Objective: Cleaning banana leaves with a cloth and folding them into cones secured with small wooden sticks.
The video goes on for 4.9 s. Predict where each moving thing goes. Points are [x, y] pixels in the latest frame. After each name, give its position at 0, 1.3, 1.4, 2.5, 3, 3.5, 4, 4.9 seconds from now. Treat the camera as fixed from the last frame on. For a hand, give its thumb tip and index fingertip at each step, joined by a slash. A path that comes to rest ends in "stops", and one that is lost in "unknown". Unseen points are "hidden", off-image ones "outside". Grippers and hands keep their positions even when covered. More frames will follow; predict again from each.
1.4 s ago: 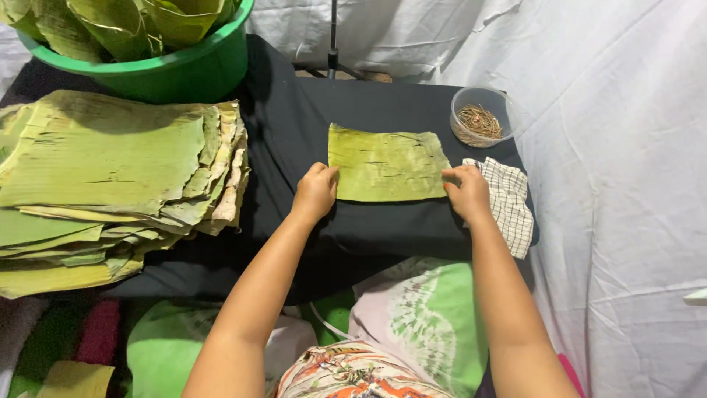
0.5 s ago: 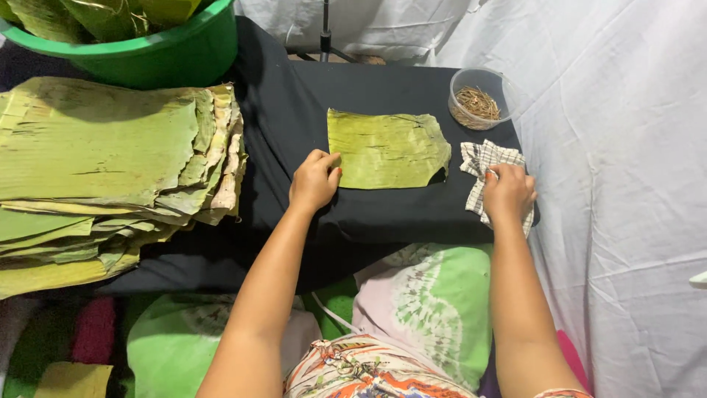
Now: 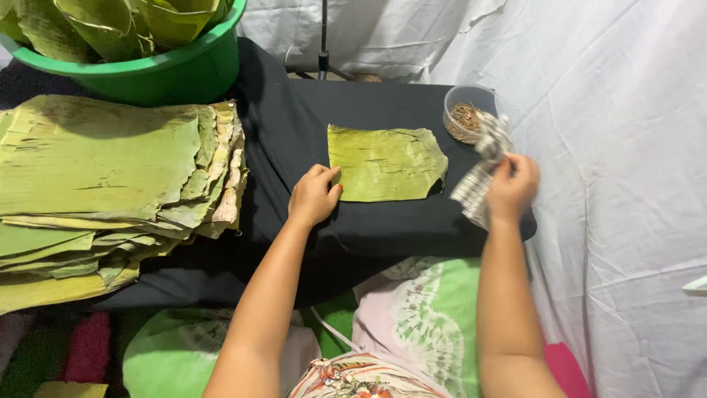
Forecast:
rectangular green banana leaf piece: [386, 165] [388, 163] [384, 163] [381, 163] [412, 144] [385, 164] [415, 155] [364, 165]
white checkered cloth: [484, 171] [443, 166] [451, 158] [429, 147] [383, 167] [458, 172] [366, 165] [409, 166]
left hand: [337, 190]/[338, 171] [336, 188]/[344, 174] [335, 188]/[344, 172] [334, 189]/[345, 174] stops
right hand: [504, 161]/[501, 160] [435, 167]/[431, 154] [442, 155]/[441, 142] [415, 143]/[418, 135] [365, 178]/[369, 155] [446, 167]/[448, 160] [351, 166]/[357, 146] [417, 146]/[433, 134]

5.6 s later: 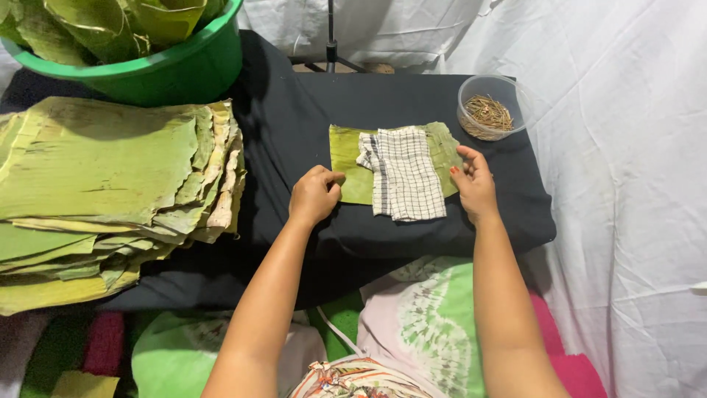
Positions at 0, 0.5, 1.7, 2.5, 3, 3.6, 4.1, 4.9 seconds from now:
rectangular green banana leaf piece: [353, 168] [352, 170] [405, 166] [403, 162] [433, 160] [407, 161] [427, 166] [402, 163]
white checkered cloth: [403, 172] [403, 172] [352, 122] [330, 138] [392, 177] [352, 166] [377, 149] [330, 144]
left hand: [334, 189]/[343, 179] [333, 176]/[334, 166] [364, 128]/[370, 109] [348, 146]/[342, 124] [423, 179]/[413, 167] [385, 177]/[374, 154] [412, 146]/[400, 128] [352, 151]/[350, 135]
right hand: [450, 169]/[458, 149] [448, 181]/[453, 160] [459, 185]/[448, 174] stops

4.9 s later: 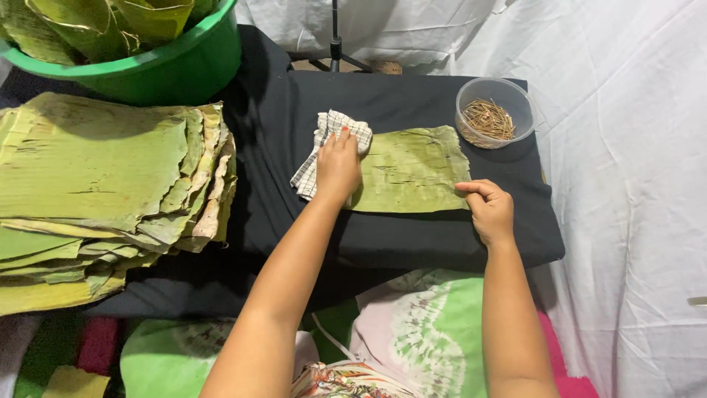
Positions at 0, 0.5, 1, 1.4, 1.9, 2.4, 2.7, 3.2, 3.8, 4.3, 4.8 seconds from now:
rectangular green banana leaf piece: [407, 170] [441, 175] [430, 170] [427, 173] [430, 175] [428, 175] [425, 171] [416, 188] [397, 178] stops
white checkered cloth: [329, 151] [385, 164] [359, 161] [355, 137] [309, 165] [292, 168] [292, 168] [292, 168] [292, 168] [292, 168] [304, 160]
left hand: [355, 155]/[354, 138] [423, 175]/[421, 167] [393, 180]/[393, 159] [336, 145]/[349, 129] [340, 177]/[333, 154] [354, 201]/[363, 196] [344, 183]/[354, 179] [318, 160]/[328, 154] [329, 142]/[333, 138] [331, 145]/[335, 143] [318, 201]/[299, 170]
right hand: [468, 199]/[456, 187] [491, 201]/[477, 188] [494, 203]/[479, 189] [501, 204]/[485, 191] [497, 200]/[489, 189] [510, 219]/[492, 187] [504, 215]/[493, 191] [511, 175]/[512, 179] [466, 163]/[474, 150] [464, 180]/[473, 148] [463, 181]/[449, 172]

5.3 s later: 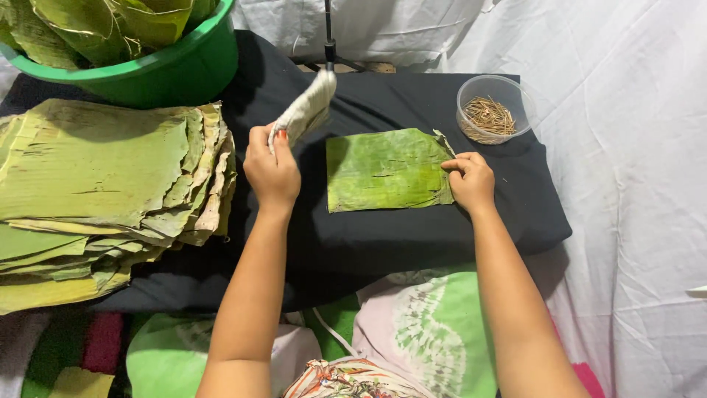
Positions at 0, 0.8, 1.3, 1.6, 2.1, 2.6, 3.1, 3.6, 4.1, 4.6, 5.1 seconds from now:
rectangular green banana leaf piece: [389, 170] [418, 169] [393, 169] [404, 168] [406, 163] [403, 166] [411, 167] [391, 165] [420, 166] [393, 165] [423, 170]
white checkered cloth: [304, 114] [367, 151] [314, 144] [340, 123] [347, 136] [341, 127] [356, 154] [333, 131] [369, 151] [326, 147] [374, 159]
left hand: [281, 134]/[281, 135] [412, 195]/[404, 167] [341, 167]/[341, 153] [376, 143]/[373, 126] [385, 162]/[380, 144] [360, 152]/[369, 127] [394, 181]/[393, 162] [344, 136]/[346, 122] [404, 176]/[403, 153] [345, 151]/[342, 149] [408, 180]/[407, 165]

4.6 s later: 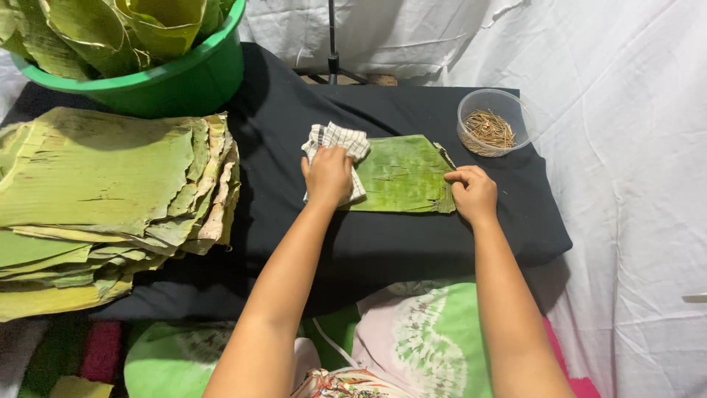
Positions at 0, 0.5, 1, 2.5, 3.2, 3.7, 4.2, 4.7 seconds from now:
rectangular green banana leaf piece: [398, 175] [428, 181] [403, 183] [433, 182] [391, 183] [425, 178] [385, 185] [417, 178]
white checkered cloth: [335, 158] [383, 173] [346, 167] [389, 184] [449, 168] [384, 181] [436, 167] [365, 186]
left hand: [350, 160]/[346, 158] [413, 191]/[412, 176] [377, 185]/[371, 162] [332, 190]/[332, 172] [333, 188]/[332, 170] [333, 190]/[332, 173] [334, 189]/[333, 171] [334, 192]/[331, 182]
right hand: [458, 187]/[444, 177] [459, 187]/[444, 179] [458, 188]/[444, 179] [372, 197]/[383, 169] [471, 170]/[465, 152] [359, 190]/[361, 169] [437, 168]/[433, 158] [358, 190]/[354, 170]

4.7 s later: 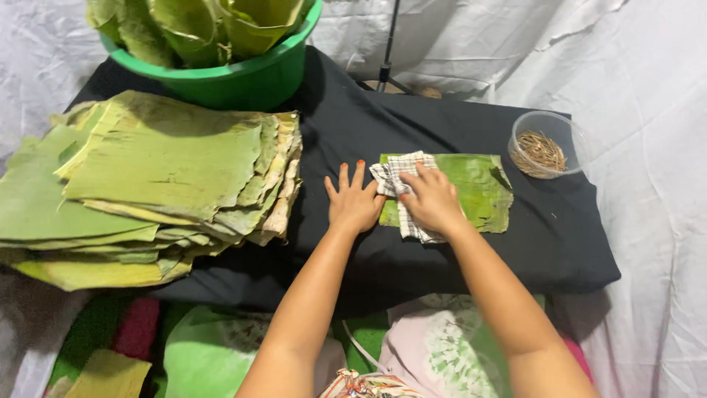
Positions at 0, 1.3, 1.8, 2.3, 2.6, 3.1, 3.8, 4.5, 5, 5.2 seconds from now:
rectangular green banana leaf piece: [464, 191] [472, 192] [430, 193] [463, 186] [417, 196] [437, 196] stops
white checkered cloth: [411, 193] [422, 185] [482, 184] [419, 195] [455, 182] [540, 193] [570, 235] stops
left hand: [380, 195]/[376, 185] [375, 196]/[374, 177] [377, 195]/[375, 176] [375, 197]/[370, 184] [376, 194]/[374, 177] [377, 195]/[376, 178] [377, 233]/[383, 205] [360, 198]/[372, 194] [357, 194]/[367, 187] [359, 191]/[369, 184]
right hand: [403, 196]/[400, 177] [403, 189]/[409, 164] [476, 185]/[477, 170] [392, 203]/[398, 174] [423, 186]/[428, 164] [557, 213]/[562, 182] [501, 228]/[499, 222] [488, 236]/[489, 211] [503, 220]/[495, 215] [513, 215]/[506, 210]

